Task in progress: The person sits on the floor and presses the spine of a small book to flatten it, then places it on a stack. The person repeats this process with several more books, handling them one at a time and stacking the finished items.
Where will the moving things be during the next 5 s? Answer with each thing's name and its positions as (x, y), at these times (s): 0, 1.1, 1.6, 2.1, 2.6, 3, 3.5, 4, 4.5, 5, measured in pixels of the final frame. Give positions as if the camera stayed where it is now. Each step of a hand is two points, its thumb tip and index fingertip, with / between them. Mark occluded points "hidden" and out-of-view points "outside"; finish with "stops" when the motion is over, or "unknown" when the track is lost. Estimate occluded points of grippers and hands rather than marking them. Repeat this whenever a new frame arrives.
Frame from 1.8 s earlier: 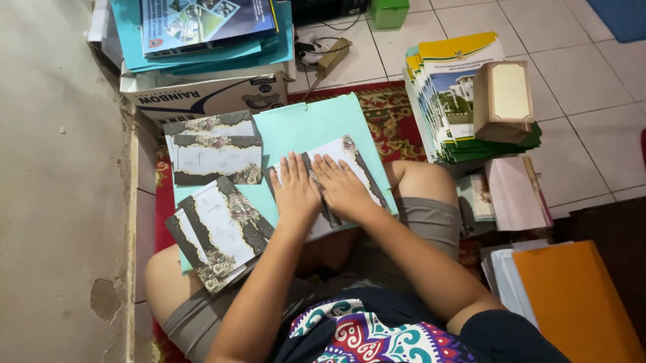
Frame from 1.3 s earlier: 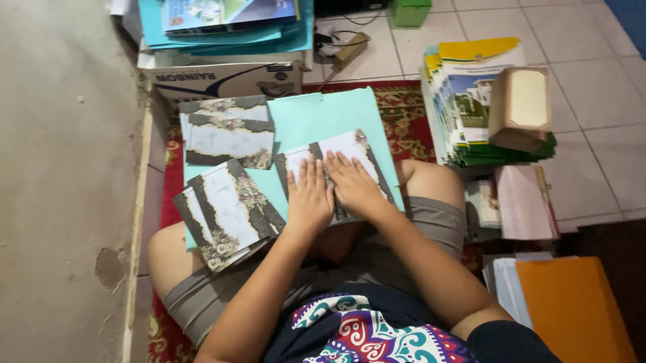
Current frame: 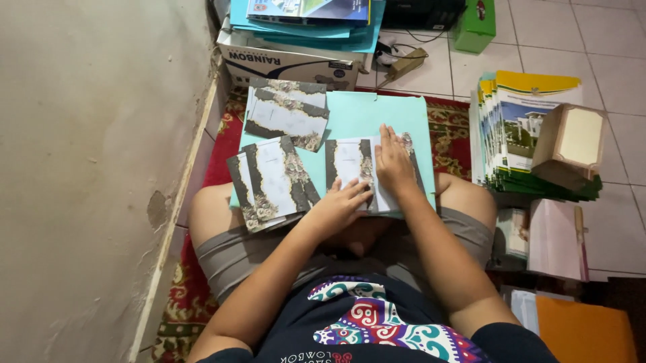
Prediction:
floral black-and-white invitation card: (350, 176) (284, 182) stops
floral black-and-white invitation card: (398, 176) (368, 180) (369, 182) (355, 179) (352, 177) (354, 185) stops
left hand: (366, 216)/(374, 192) (378, 199)/(376, 172) (375, 193)/(371, 171) (355, 160)/(343, 130) (370, 170)/(367, 143) (366, 176)/(362, 149) (368, 170)/(364, 145) (363, 176)/(360, 148) (374, 167)/(369, 141) (370, 171)/(367, 148)
right hand: (376, 145)/(382, 125) (399, 167)/(395, 155) (410, 186)/(407, 170) (376, 200)/(372, 187) (381, 191)/(371, 167) (376, 179)/(364, 150) (381, 195)/(369, 166) (372, 174)/(362, 146) (382, 205)/(376, 177) (372, 171)/(371, 145)

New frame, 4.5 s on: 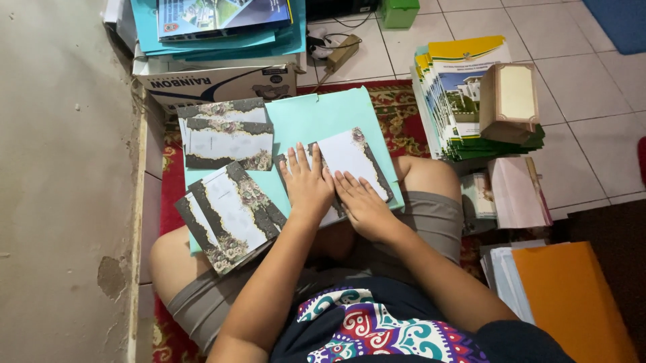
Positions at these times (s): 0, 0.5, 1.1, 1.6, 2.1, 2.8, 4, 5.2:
floral black-and-white invitation card: (308, 189) (309, 192) (305, 188) (312, 197) (307, 189) (310, 194) (227, 226) (227, 226)
floral black-and-white invitation card: (353, 163) (353, 163) (353, 163) (353, 163) (353, 163) (353, 163) (353, 163) (323, 182)
left hand: (327, 171)/(315, 146) (325, 176)/(316, 152) (328, 191)/(317, 164) (323, 166)/(314, 145) (335, 207)/(326, 179) (346, 245)/(339, 200) (357, 325)/(348, 311) (331, 197)/(321, 171)
right hand: (344, 207)/(331, 180) (326, 175)/(319, 149) (338, 194)/(325, 169) (337, 192)/(325, 168) (332, 183)/(321, 161) (326, 169)/(323, 144) (320, 175)/(319, 152) (355, 189)/(371, 170)

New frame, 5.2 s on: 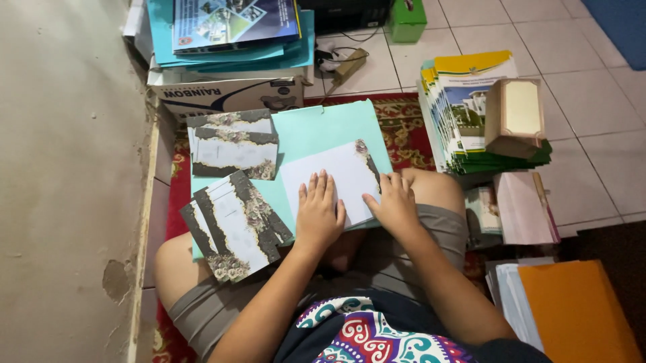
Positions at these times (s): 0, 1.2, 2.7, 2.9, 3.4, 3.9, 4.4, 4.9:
floral black-and-white invitation card: (333, 187) (309, 199) (316, 199) stops
left hand: (341, 202)/(331, 177) (334, 209)/(322, 180) (328, 191)/(322, 165) (327, 194)/(321, 168) (330, 189)/(323, 166) (328, 191)/(321, 169) (330, 182)/(324, 157) (330, 178)/(319, 154)
right hand: (364, 195)/(381, 177) (340, 206)/(323, 181) (344, 199)/(329, 170) (336, 181)/(322, 154) (352, 214)/(333, 187) (333, 181)/(317, 155) (351, 217)/(337, 190) (345, 200)/(334, 173)

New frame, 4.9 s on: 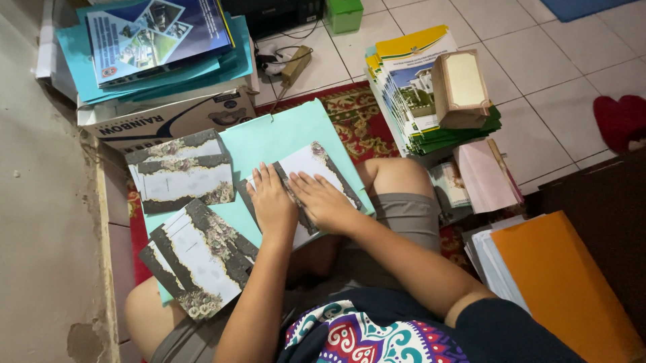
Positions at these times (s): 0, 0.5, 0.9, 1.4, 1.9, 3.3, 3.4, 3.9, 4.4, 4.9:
floral black-and-white invitation card: (280, 208) (280, 208) (278, 205) (277, 211) (275, 207) (270, 220) (270, 221) (200, 248) (194, 241) (194, 241)
floral black-and-white invitation card: (319, 176) (319, 176) (319, 176) (319, 176) (319, 176) (319, 176) (319, 176) (319, 176) (319, 176) (286, 186)
left hand: (286, 188)/(270, 166) (285, 189)/(271, 168) (283, 189)/(269, 165) (287, 190)/(269, 168) (284, 187)/(273, 163) (303, 274)/(306, 227) (294, 262)/(305, 233) (246, 273)/(236, 245) (297, 202)/(285, 179) (294, 196)/(280, 174)
right hand: (305, 207)/(288, 182) (298, 195)/(279, 170) (318, 223)/(294, 198) (291, 188)/(270, 163) (314, 223)/(297, 201) (301, 172)/(285, 156) (300, 171)/(285, 154) (305, 174)/(292, 160) (298, 174)/(291, 157) (321, 185)/(335, 161)

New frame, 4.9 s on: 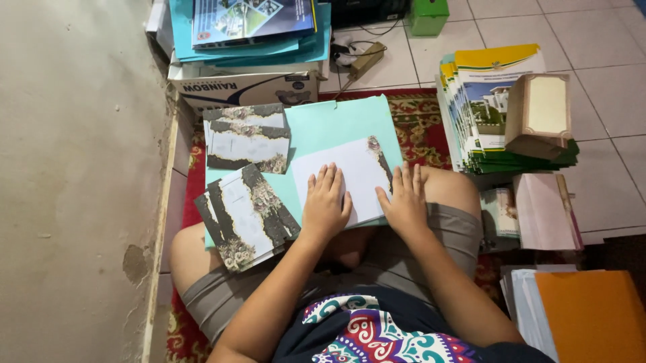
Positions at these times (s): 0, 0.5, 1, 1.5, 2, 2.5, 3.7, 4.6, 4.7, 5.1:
floral black-and-white invitation card: (343, 184) (340, 186) (334, 190) (321, 189) stops
left hand: (349, 195)/(340, 170) (343, 185)/(342, 173) (342, 181)/(342, 171) (310, 182)/(298, 157) (337, 181)/(332, 156) (338, 179)/(331, 155) (337, 175)/(330, 151) (344, 193)/(333, 166) (344, 194)/(333, 167) (343, 186)/(335, 162)
right hand: (377, 190)/(396, 169) (361, 195)/(354, 181) (361, 198)/(359, 169) (343, 201)/(336, 179) (353, 204)/(338, 177) (350, 191)/(339, 163) (344, 172)/(333, 148) (340, 167)/(332, 143) (339, 167)/(329, 142) (354, 203)/(342, 176)

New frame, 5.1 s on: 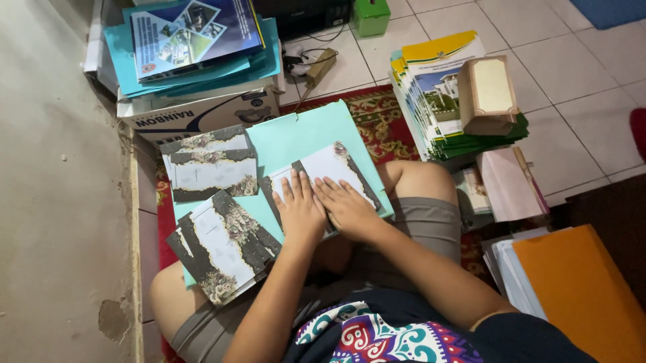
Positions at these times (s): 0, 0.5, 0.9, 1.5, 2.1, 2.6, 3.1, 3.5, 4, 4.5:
floral black-and-white invitation card: (297, 205) (298, 209) (294, 210) (293, 213) (245, 231) (209, 254) stops
floral black-and-white invitation card: (338, 176) (338, 176) (338, 176) (338, 176) (338, 176) (338, 176) (314, 199) (314, 195) (297, 201) (292, 206)
left hand: (316, 197)/(303, 174) (315, 210)/(301, 186) (314, 218)/(299, 192) (329, 230)/(322, 203) (292, 272)/(297, 247) (277, 259)/(274, 232) (316, 215)/(308, 191) (315, 208)/(304, 188) (260, 199)/(256, 182) (301, 198)/(293, 173)
right hand: (330, 211)/(313, 187) (325, 212)/(310, 190) (313, 194)/(297, 172) (318, 193)/(313, 186) (313, 192)/(309, 182) (313, 195)/(309, 183) (345, 192)/(350, 172) (339, 194)/(346, 170) (309, 230)/(301, 211) (321, 222)/(304, 212)

